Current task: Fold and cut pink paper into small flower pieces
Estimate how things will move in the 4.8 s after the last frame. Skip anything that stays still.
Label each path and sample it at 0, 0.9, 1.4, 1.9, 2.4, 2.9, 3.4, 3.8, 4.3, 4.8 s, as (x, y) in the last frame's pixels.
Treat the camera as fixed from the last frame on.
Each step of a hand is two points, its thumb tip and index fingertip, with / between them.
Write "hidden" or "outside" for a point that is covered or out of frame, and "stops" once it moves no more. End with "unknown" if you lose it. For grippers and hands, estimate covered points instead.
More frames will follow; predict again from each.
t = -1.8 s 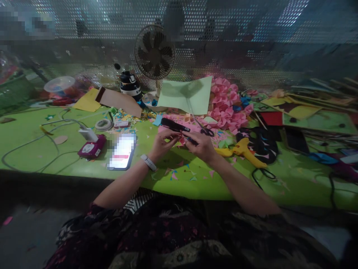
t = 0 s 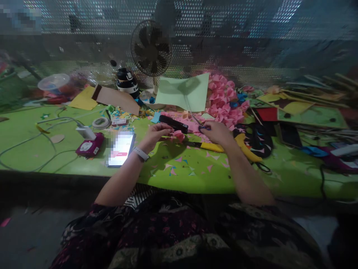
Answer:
yellow hot glue gun: (243, 145) (243, 145) (243, 145) (243, 145) (243, 145) (243, 145) (242, 142) (241, 144) (209, 129) (192, 129)
pink paper flower: (178, 135) (176, 137) (176, 137) (176, 135) (179, 126) (179, 127) (174, 130) (174, 131) (171, 125) (166, 121)
small pink paper petal piece: (170, 132) (154, 126) (152, 126) hidden hidden hidden hidden hidden hidden hidden
left hand: (172, 130)/(170, 129) (154, 127)/(154, 126) (151, 127)/(151, 124) unknown
right hand: (202, 129)/(202, 130) (179, 137)/(180, 137) (182, 137)/(181, 138) (183, 136)/(180, 137) (180, 131)/(181, 132) (176, 134)/(177, 135) (225, 141)/(226, 136) (242, 150)/(247, 142) (201, 139)/(202, 137) (184, 137)/(187, 139)

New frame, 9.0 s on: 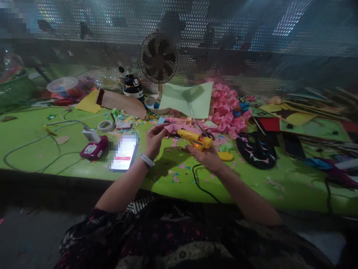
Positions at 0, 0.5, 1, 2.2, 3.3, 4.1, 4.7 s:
yellow hot glue gun: (196, 139) (196, 139) (196, 140) (243, 153) stops
pink paper flower: (171, 129) (171, 129) (171, 129) (169, 125) (149, 112) (166, 119) (187, 135)
small pink paper petal piece: hidden hidden hidden hidden (156, 130) (173, 139) hidden
left hand: (170, 127)/(168, 124) (170, 128)/(168, 124) (170, 128)/(168, 124) (165, 125)/(163, 121) (145, 116)/(143, 114) (163, 124)/(160, 126) (181, 140)/(179, 139)
right hand: (185, 147)/(187, 145) (185, 148)/(186, 145) (185, 148)/(186, 146) (244, 159)/(250, 153) (156, 132)/(156, 134) (176, 135)/(179, 133) (185, 130)/(186, 132)

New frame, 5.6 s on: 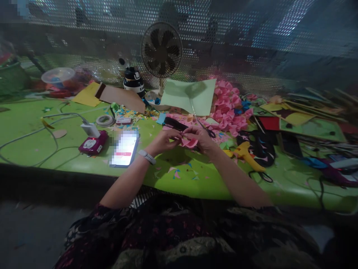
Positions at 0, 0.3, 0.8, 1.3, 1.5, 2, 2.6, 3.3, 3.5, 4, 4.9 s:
pink paper flower: (190, 140) (189, 141) (188, 141) (189, 141) (189, 141) (189, 140) (188, 134) (185, 129) stops
left hand: (181, 141)/(183, 142) (181, 141)/(183, 142) (182, 141)/(183, 142) (182, 140)/(182, 141) (181, 140)/(182, 141) (182, 141)/(183, 142) (180, 137)/(182, 136) (177, 132)/(177, 132) (177, 132)/(178, 133) stops

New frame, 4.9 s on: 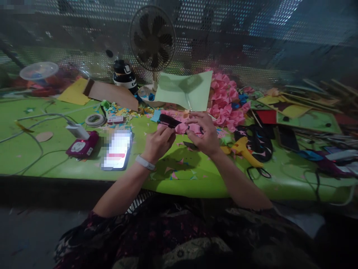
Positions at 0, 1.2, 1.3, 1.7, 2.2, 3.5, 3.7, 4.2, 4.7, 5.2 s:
black stapler: (171, 121) (171, 121) (171, 121) (171, 121) (171, 121) (171, 121) (171, 121) (171, 121) (171, 121) (163, 119)
pink paper flower: (182, 129) (183, 130) (183, 130) (183, 129) (179, 128) (177, 125) (178, 125) (295, 25) hidden hidden
left hand: (174, 131)/(173, 134) (175, 132)/(173, 136) (175, 133)/(174, 136) (175, 132)/(174, 134) (171, 128)/(173, 122) (171, 124)/(171, 125) (175, 128)/(173, 129) (180, 131)/(176, 133) (185, 149)/(183, 153) (189, 158)/(183, 161)
right hand: (188, 130)/(186, 126) (185, 132)/(184, 131) (185, 132)/(184, 131) (189, 132)/(185, 128) (184, 129)/(179, 128) (179, 130)/(180, 130) (178, 131)/(180, 131) (282, 54)/(278, 53) unknown

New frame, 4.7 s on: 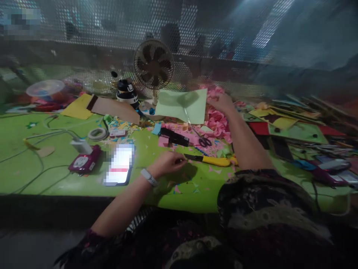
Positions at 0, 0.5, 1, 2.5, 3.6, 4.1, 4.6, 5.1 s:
black stapler: (175, 137) (165, 135) (171, 139) (150, 129) stops
flat pink paper piece: hidden hidden hidden hidden (185, 139) (185, 139) (186, 140) (192, 132)
left hand: (186, 162)/(184, 166) (191, 172)/(184, 174) (157, 128)/(161, 133) (160, 145)/(160, 143) (165, 150)/(171, 145) (167, 145)/(168, 143) stops

